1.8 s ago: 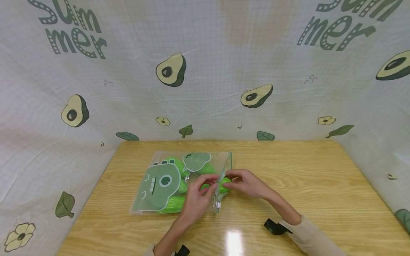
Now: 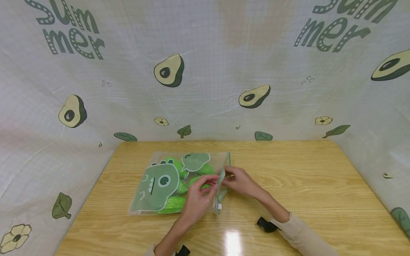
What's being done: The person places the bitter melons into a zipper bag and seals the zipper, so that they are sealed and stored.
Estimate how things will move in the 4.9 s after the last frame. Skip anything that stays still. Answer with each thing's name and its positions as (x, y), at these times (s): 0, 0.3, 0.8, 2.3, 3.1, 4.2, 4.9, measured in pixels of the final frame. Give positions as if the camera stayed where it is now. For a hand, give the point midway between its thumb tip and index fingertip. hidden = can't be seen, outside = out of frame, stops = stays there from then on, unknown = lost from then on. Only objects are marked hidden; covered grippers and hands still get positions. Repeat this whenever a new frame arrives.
left hand: (221, 184) (222, 185) (225, 188) (222, 213) (223, 226) (231, 225) (232, 225)
right hand: (221, 183) (225, 179) (232, 179) (238, 197) (233, 209) (225, 218) (228, 209)

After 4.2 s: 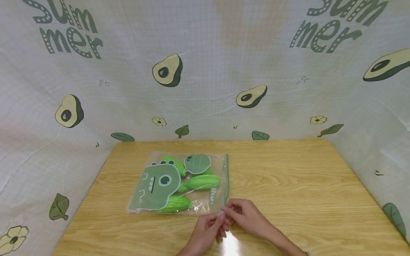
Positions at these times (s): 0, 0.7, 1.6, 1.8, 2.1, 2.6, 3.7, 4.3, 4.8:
right hand: (224, 216) (227, 207) (229, 198) (229, 196) (229, 193) (230, 189) (228, 178) (228, 172) (227, 167)

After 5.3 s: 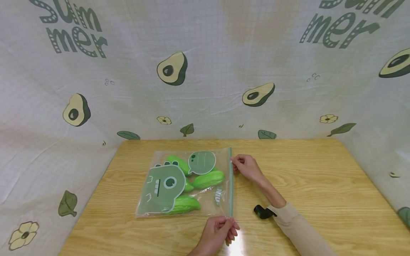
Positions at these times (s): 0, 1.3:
right hand: (233, 164) (234, 152)

